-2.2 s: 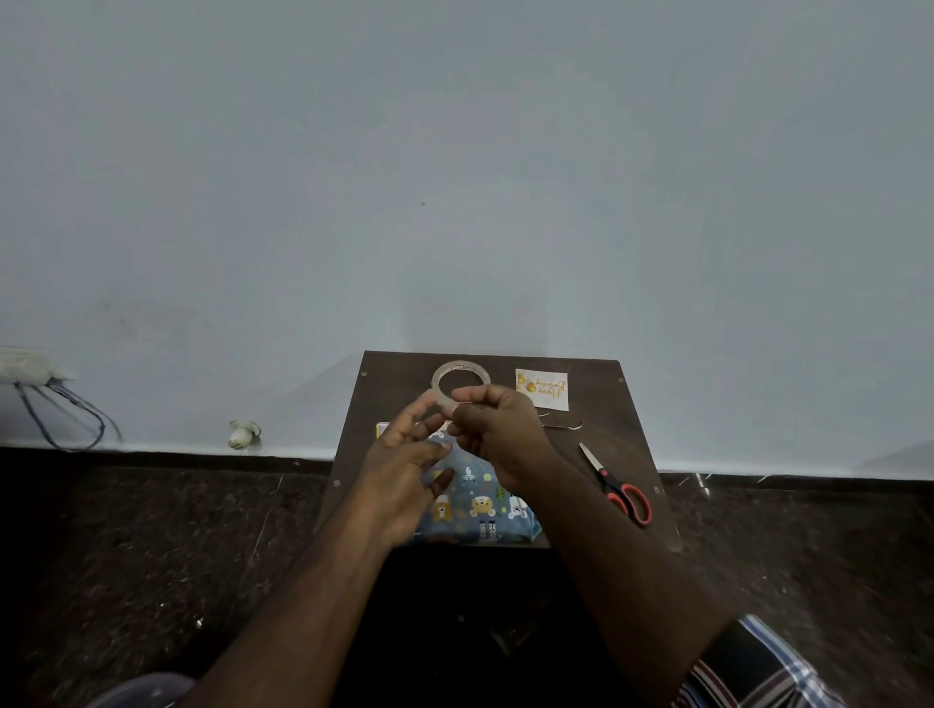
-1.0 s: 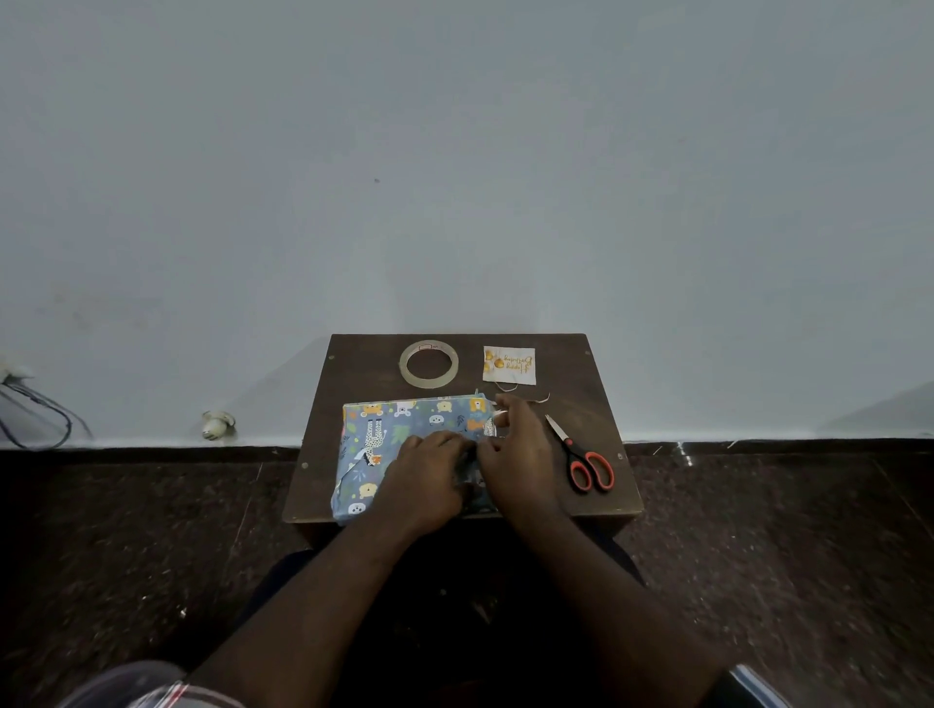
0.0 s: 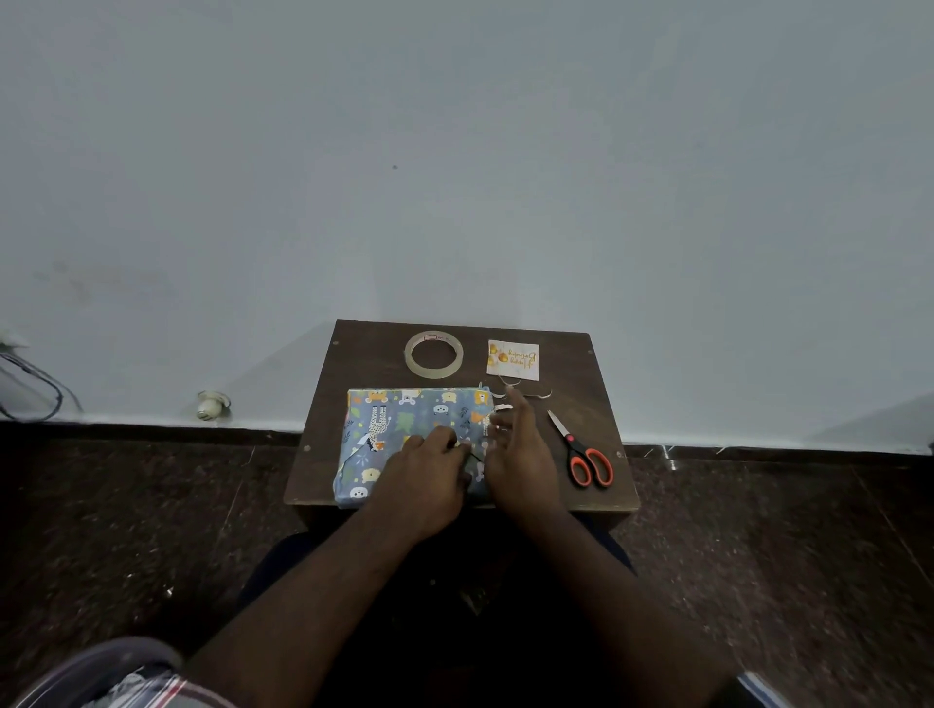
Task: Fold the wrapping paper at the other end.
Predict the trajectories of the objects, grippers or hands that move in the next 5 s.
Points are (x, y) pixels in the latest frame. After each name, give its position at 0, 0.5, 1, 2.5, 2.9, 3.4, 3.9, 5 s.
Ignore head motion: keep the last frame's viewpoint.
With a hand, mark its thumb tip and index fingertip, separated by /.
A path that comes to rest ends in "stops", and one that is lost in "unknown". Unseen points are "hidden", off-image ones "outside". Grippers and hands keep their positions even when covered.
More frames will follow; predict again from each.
box wrapped in blue patterned paper: (416, 444) (418, 445) (417, 445) (417, 444) (418, 445) (419, 447) (423, 445) (381, 445)
left hand: (467, 471)/(467, 444) (467, 468)/(467, 445) (490, 496)/(479, 446) (491, 508)/(478, 445) (489, 507)/(479, 445) (486, 510)/(478, 455) (384, 422)/(367, 431) (318, 433)/(307, 415)
right hand: (498, 454)/(506, 389) (479, 434)/(508, 359) (479, 419)/(496, 376) (469, 438)/(481, 433) (465, 443)/(492, 437) (460, 446)/(495, 435) (492, 447)/(493, 450) (474, 447)/(462, 422)

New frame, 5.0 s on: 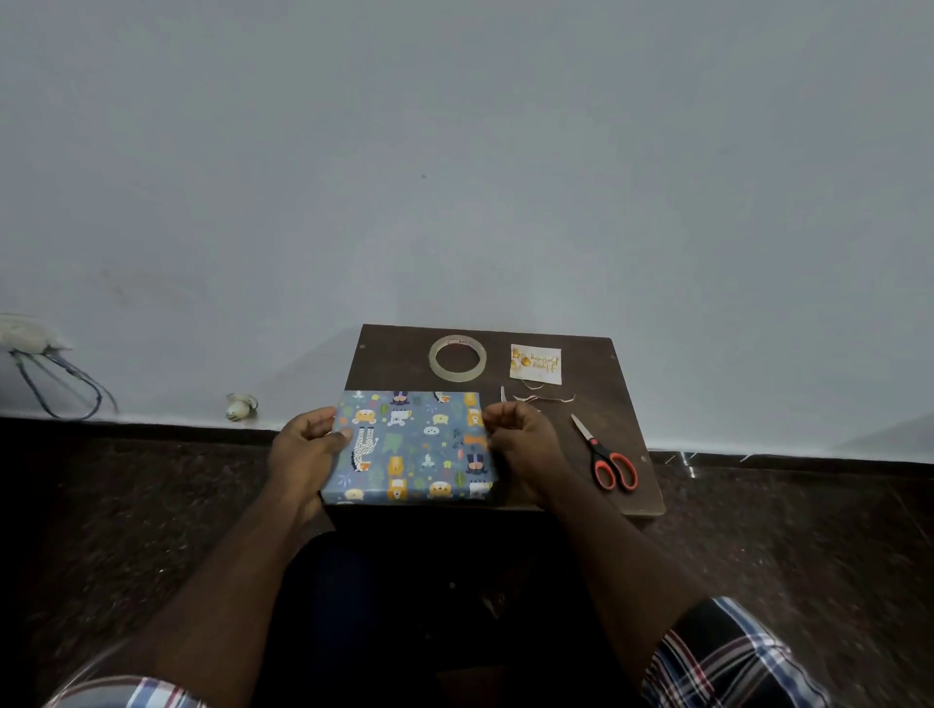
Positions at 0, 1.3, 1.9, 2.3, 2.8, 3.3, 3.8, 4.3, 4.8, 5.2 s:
box wrapped in blue patterned paper: (410, 445) (467, 434) stops
roll of clear tape: (457, 358) (457, 358) (457, 358) (456, 358) (446, 340) (432, 410) (426, 427) (418, 465) (415, 474) (415, 477)
left hand: (350, 432)/(339, 415) (400, 424)/(400, 398) (393, 425)/(395, 396) (413, 427)/(426, 414) (406, 377)/(408, 366) (441, 401)/(437, 369) (445, 412)/(441, 377) (438, 401)/(437, 416) (438, 405)/(450, 416) (431, 412)/(443, 422)
right hand: (500, 448)/(488, 424) (535, 433)/(531, 416) (535, 427)/(528, 417) (482, 369)/(468, 363) (453, 364)/(448, 354) (457, 398)/(439, 370) (448, 391)/(453, 401) (449, 382)/(447, 390) (448, 387)/(433, 379) (569, 394)/(571, 403)

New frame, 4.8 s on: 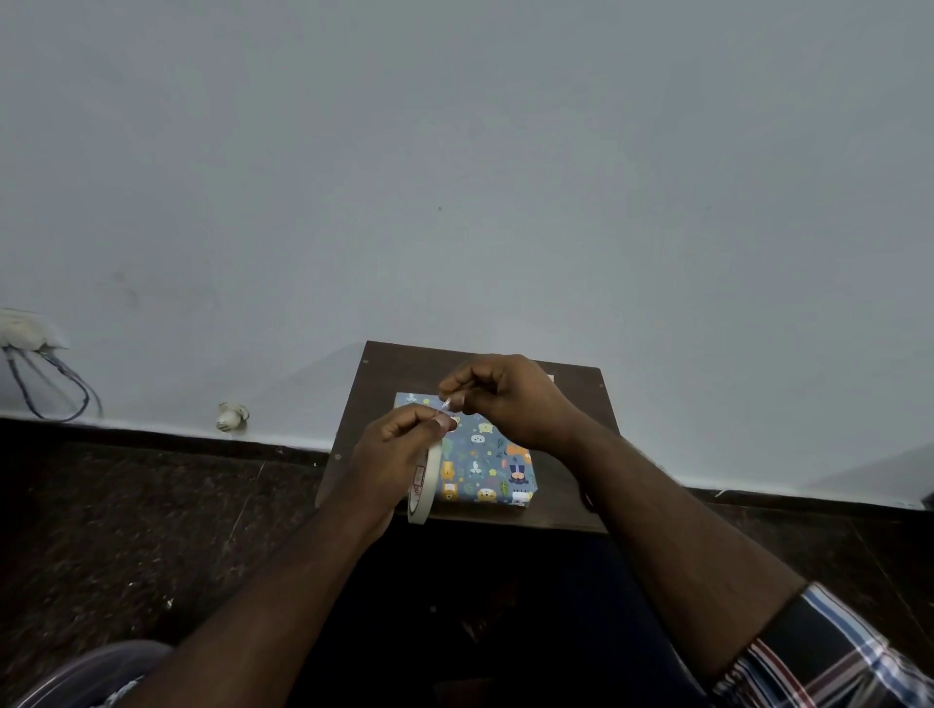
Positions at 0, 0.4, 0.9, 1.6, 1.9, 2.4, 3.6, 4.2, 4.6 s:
red and black scissors: (599, 476) (599, 476) (589, 472) (496, 447) (493, 443) (493, 443) (447, 411) (465, 452) (465, 452)
left hand: (448, 415)/(459, 425) (440, 422)/(452, 431) (442, 424)/(453, 429) (440, 423)/(456, 429) (441, 427)/(458, 430) (443, 427)/(458, 429) (408, 404)/(419, 400) (432, 422)/(445, 419) (431, 427)/(443, 425)
right hand: (458, 399)/(445, 391) (564, 415)/(565, 424) (589, 476)/(610, 481) (517, 461)/(500, 441) (521, 457)/(496, 437) (518, 452)/(500, 438) (468, 395)/(459, 386) (442, 401)/(433, 393) (573, 433)/(567, 440)

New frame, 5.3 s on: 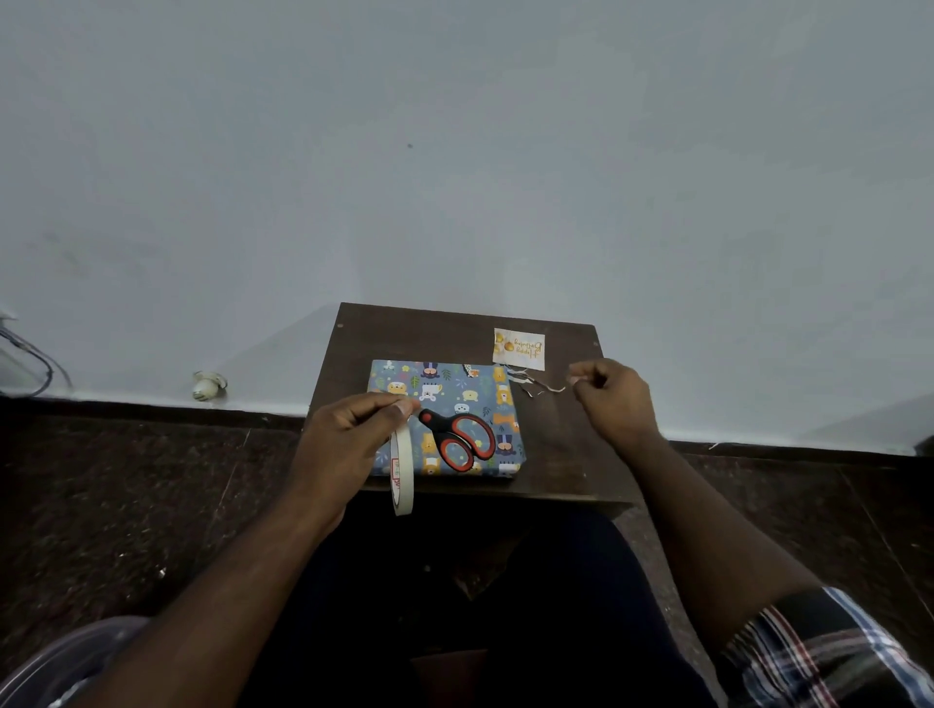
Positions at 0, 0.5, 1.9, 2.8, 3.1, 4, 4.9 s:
right hand: (582, 382)/(570, 375) (548, 379)/(536, 376) (563, 402)/(558, 404) (540, 388)/(549, 396) (546, 399)/(551, 407) (542, 412)/(552, 419) (547, 402)/(555, 413)

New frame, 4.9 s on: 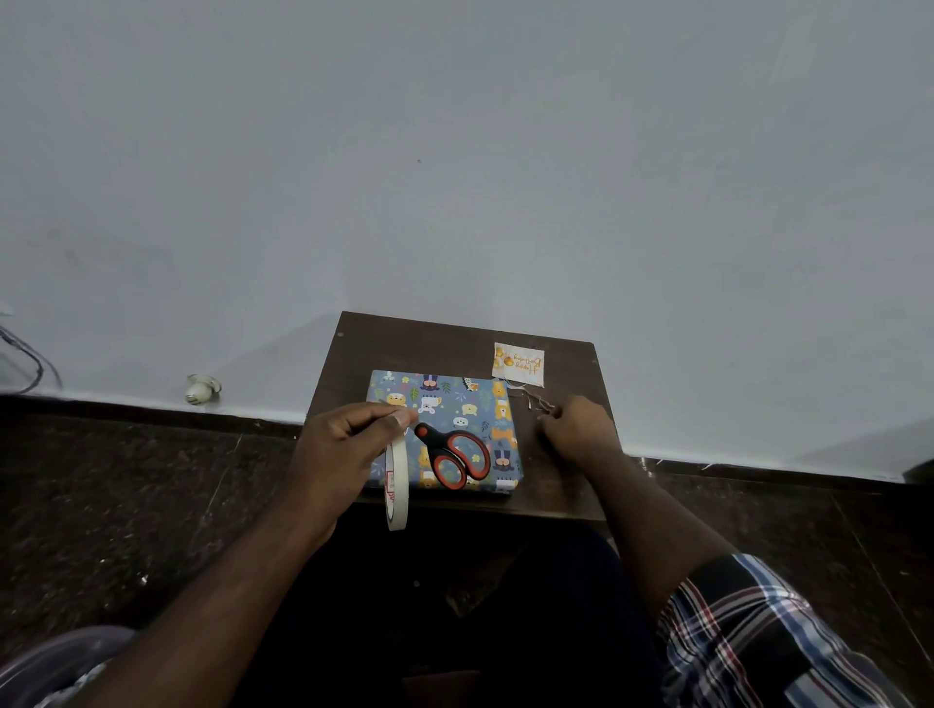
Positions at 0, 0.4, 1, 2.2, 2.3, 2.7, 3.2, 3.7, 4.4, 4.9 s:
red and black scissors: (438, 444) (438, 444) (438, 444) (438, 444) (438, 444) (438, 444) (438, 444) (438, 444) (436, 440) (433, 412)
right hand: (546, 418)/(553, 430) (553, 424)/(554, 413) (545, 442)/(552, 451) (536, 398)/(545, 408) (541, 409)/(551, 423) (542, 427)/(551, 419) (535, 428)/(531, 419) (534, 420)/(532, 424) (449, 464)/(449, 444) (437, 426)/(436, 398)

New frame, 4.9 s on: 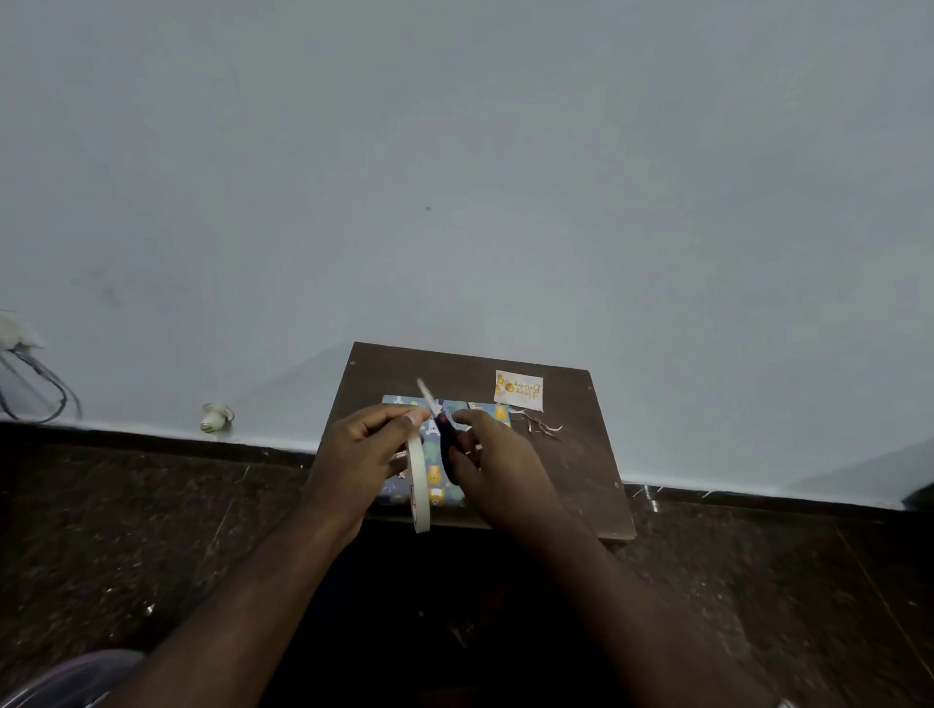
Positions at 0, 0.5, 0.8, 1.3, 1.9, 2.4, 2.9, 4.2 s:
red and black scissors: (444, 426) (441, 428) (449, 430) (478, 444) (483, 420) (447, 417) (465, 418) (475, 423)
left hand: (416, 413)/(431, 414) (423, 412)/(439, 405) (431, 408)/(446, 403) (432, 419)/(440, 404) (420, 414)/(433, 407) (425, 412)/(439, 401) (427, 420)/(436, 387) (420, 423)/(425, 386)
right hand: (447, 439)/(446, 415) (421, 469)/(441, 417) (426, 467)/(444, 419) (478, 452)/(462, 457) (503, 451)/(477, 415) (418, 472)/(442, 395) (459, 431)/(458, 401) (509, 432)/(480, 419)

